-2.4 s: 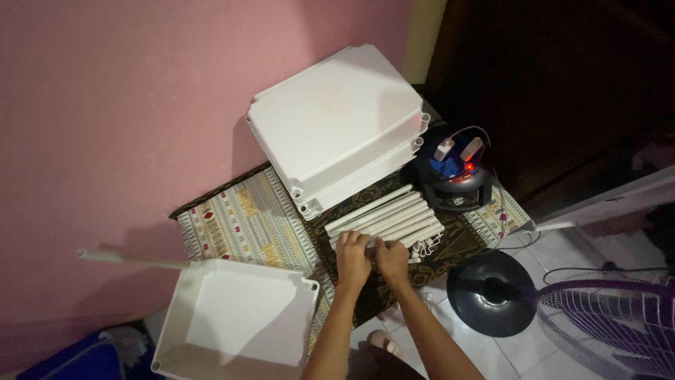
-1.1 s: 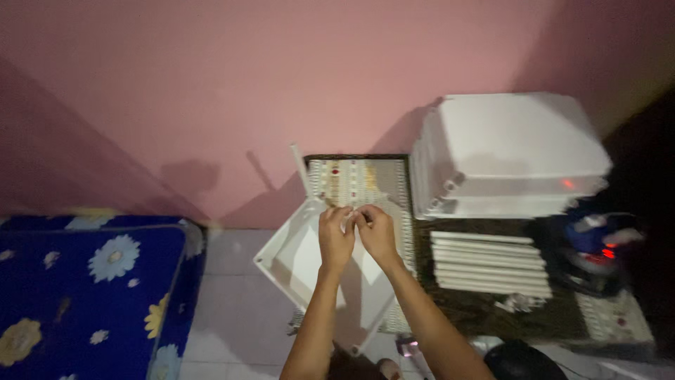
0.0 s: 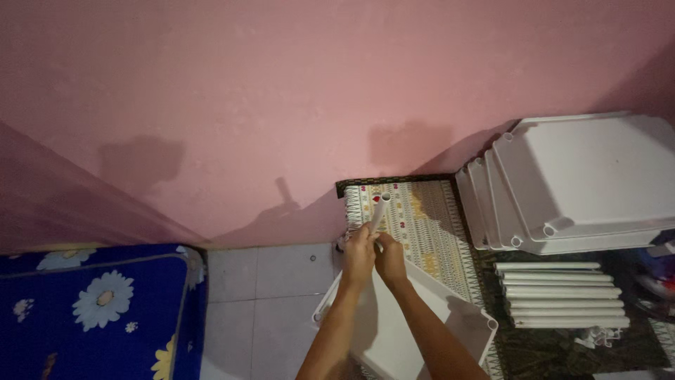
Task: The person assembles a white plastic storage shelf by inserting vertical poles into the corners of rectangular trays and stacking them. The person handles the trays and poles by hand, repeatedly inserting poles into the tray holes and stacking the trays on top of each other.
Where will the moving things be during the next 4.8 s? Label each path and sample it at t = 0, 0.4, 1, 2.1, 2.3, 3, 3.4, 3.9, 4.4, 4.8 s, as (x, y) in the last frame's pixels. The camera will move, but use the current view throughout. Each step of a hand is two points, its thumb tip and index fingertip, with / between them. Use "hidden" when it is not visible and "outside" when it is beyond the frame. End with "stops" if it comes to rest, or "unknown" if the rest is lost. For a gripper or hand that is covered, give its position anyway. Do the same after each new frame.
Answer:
white plastic tray: (401, 322) (401, 322) (401, 322) (401, 322) (401, 322) (401, 322) (401, 322) (401, 322) (387, 316) (381, 315)
white plastic pole: (373, 224) (371, 225) (358, 201) (607, 289) (604, 307) (587, 299) hidden hidden hidden hidden
left hand: (374, 233)/(372, 223) (374, 233)/(369, 223) (367, 214)/(363, 208) (544, 293)/(551, 282) (553, 292)/(544, 290) (534, 304)/(534, 296) (544, 304)/(545, 297) (471, 300)/(472, 293) (362, 333)/(348, 319) (342, 334)/(337, 336)
right hand: (373, 243)/(371, 235) (369, 242)/(369, 235) (368, 241)/(369, 229) (536, 299)/(537, 295) (556, 313)/(556, 312) (547, 312)/(544, 309) (544, 306)/(541, 304) (469, 292)/(465, 288) (418, 282)/(427, 272) (424, 279)/(426, 277)

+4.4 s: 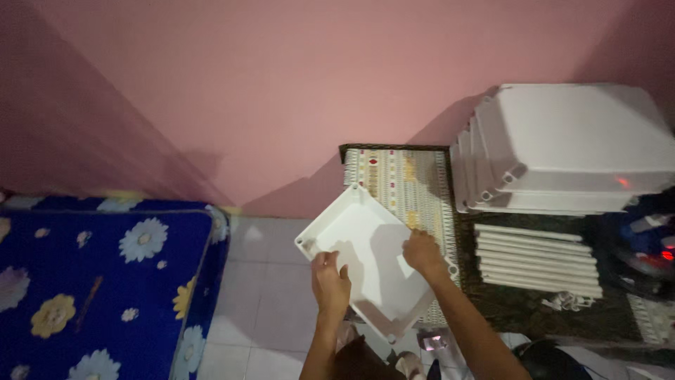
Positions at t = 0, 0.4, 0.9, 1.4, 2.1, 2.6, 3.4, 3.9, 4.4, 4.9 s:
white plastic tray: (371, 262) (369, 266) (387, 226) (409, 221) (405, 191) (378, 225) (397, 246) (396, 248) (396, 241) (396, 250)
left hand: (345, 267)/(334, 254) (331, 275)/(326, 277) (329, 230)/(331, 223) (336, 216)/(334, 202) (330, 241)/(306, 223) (312, 248)/(304, 224) (339, 238)/(335, 223) (337, 246)/(334, 217) (342, 238)/(337, 215) (469, 254)/(474, 243)
right hand: (406, 242)/(416, 236) (413, 243)/(417, 243) (441, 225)/(448, 212) (467, 222)/(469, 209) (448, 232)/(458, 219) (467, 234)/(496, 227) (468, 272)/(475, 248) (465, 276)/(470, 243) (466, 268)/(472, 237) (510, 281)/(513, 277)

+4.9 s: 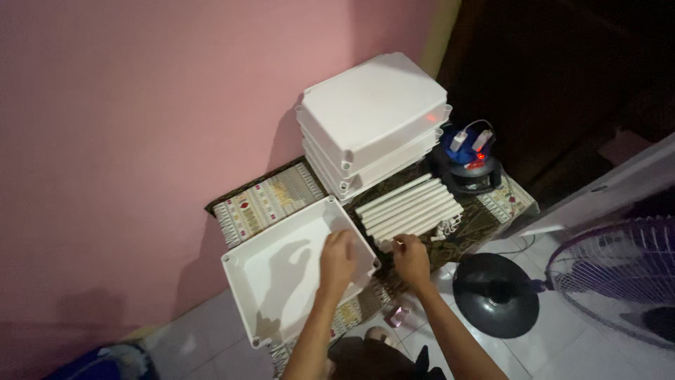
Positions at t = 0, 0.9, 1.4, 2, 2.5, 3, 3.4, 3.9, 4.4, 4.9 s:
white plastic pole: hidden hidden (414, 224) (423, 195) (349, 186) (385, 238) (386, 245) stops
left hand: (350, 244)/(349, 232) (398, 216)/(396, 210) (407, 222)/(396, 209) (406, 211)/(407, 205) (352, 214)/(349, 203) (381, 257)/(380, 244) (384, 258)/(382, 247) (382, 260)/(379, 249) (380, 262)/(383, 253) (383, 269)/(380, 255)
right hand: (395, 243)/(397, 238) (416, 229)/(417, 227) (412, 227)/(414, 228) (418, 202)/(417, 203) (346, 192)/(356, 159) (383, 245)/(404, 206) (382, 253)/(396, 220) (380, 257)/(390, 226) (381, 256)/(392, 227) (378, 259)/(404, 220)

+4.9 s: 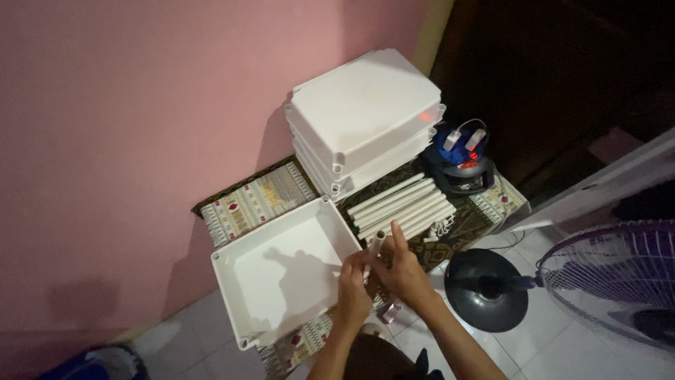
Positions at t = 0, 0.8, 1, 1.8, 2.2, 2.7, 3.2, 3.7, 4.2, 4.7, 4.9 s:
white plastic pole: (374, 251) (343, 255) stops
white plastic pole: hidden hidden (418, 226) (417, 217) (431, 192) (471, 168) (420, 167) (309, 187) (315, 183) stops
left hand: (374, 271)/(371, 257) (424, 228)/(425, 214) (412, 224)/(409, 214) (410, 207)/(413, 211) (426, 204)/(430, 193) (452, 187)/(459, 175) (395, 191)/(397, 172) (309, 195)/(309, 191) (309, 184)/(320, 183) (317, 185)/(322, 182) (317, 187)/(322, 181)
right hand: (370, 261)/(395, 221) (436, 223)/(435, 221) (428, 222)/(429, 218) (419, 211)/(415, 218) (438, 191)/(443, 190) (478, 164)/(489, 161) (414, 171)/(487, 124) (304, 188)/(308, 159) (308, 178)/(310, 164) (313, 173)/(314, 161) (314, 172)/(316, 160)

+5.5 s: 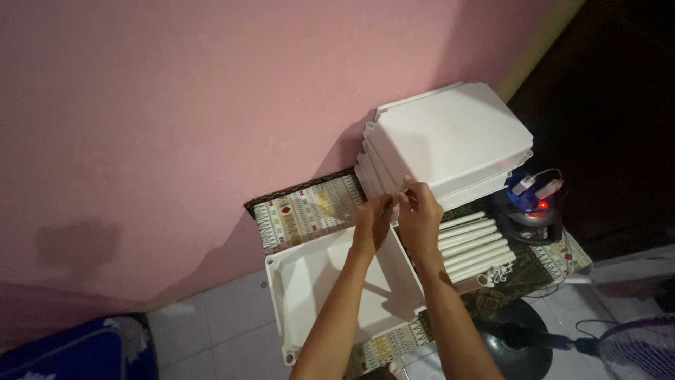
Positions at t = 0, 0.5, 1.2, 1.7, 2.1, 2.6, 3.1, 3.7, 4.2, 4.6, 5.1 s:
white plastic pole: hidden hidden hidden hidden hidden (472, 259) (472, 261) (476, 260) (510, 250) (592, 227) (607, 236)
left hand: (392, 204)/(396, 199) (392, 203)/(394, 202) (436, 206)/(433, 184) (567, 259)/(573, 238) (480, 256)/(478, 255) (460, 258)/(458, 248) (460, 258)/(455, 251) (460, 258)/(458, 248) (495, 261)/(497, 254) (561, 235)/(565, 224) (543, 228)/(547, 205)
right hand: (401, 193)/(406, 183) (401, 195)/(408, 184) (438, 199)/(450, 181) (560, 243)/(568, 237) (478, 263)/(476, 265) (458, 260)/(455, 266) (461, 259)/(455, 272) (460, 259)/(458, 271) (492, 250)/(499, 249) (560, 224)/(573, 216) (549, 218)/(576, 201)

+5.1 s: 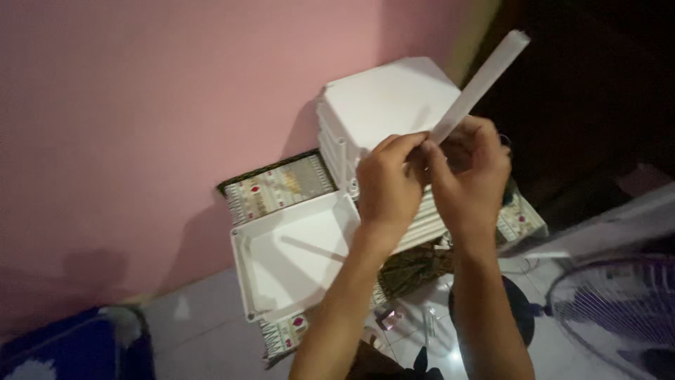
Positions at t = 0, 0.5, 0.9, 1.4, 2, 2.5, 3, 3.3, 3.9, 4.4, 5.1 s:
white plastic pole: (438, 135) (259, 208) (221, 264) (220, 282) (228, 300) (231, 316) (233, 320) (230, 310) (219, 313) (219, 313) hidden
left hand: (423, 153)/(424, 133) (260, 226)/(257, 216) (224, 277)/(221, 270) (228, 289)/(221, 287) (237, 306)/(226, 301) (236, 317)/(224, 318) (238, 319)/(228, 318) (236, 317)/(225, 309) (259, 269)/(230, 258) (451, 216)/(459, 197) (415, 232)/(415, 226)
right hand: (425, 142)/(444, 126) (256, 222)/(258, 204) (224, 275)/(224, 259) (225, 290)/(219, 280) (233, 305)/(228, 300) (232, 315)/(223, 311) (232, 317)/(222, 313) (235, 313)/(224, 305) (264, 272)/(266, 248) (450, 211)/(453, 198) (420, 233)/(430, 233)

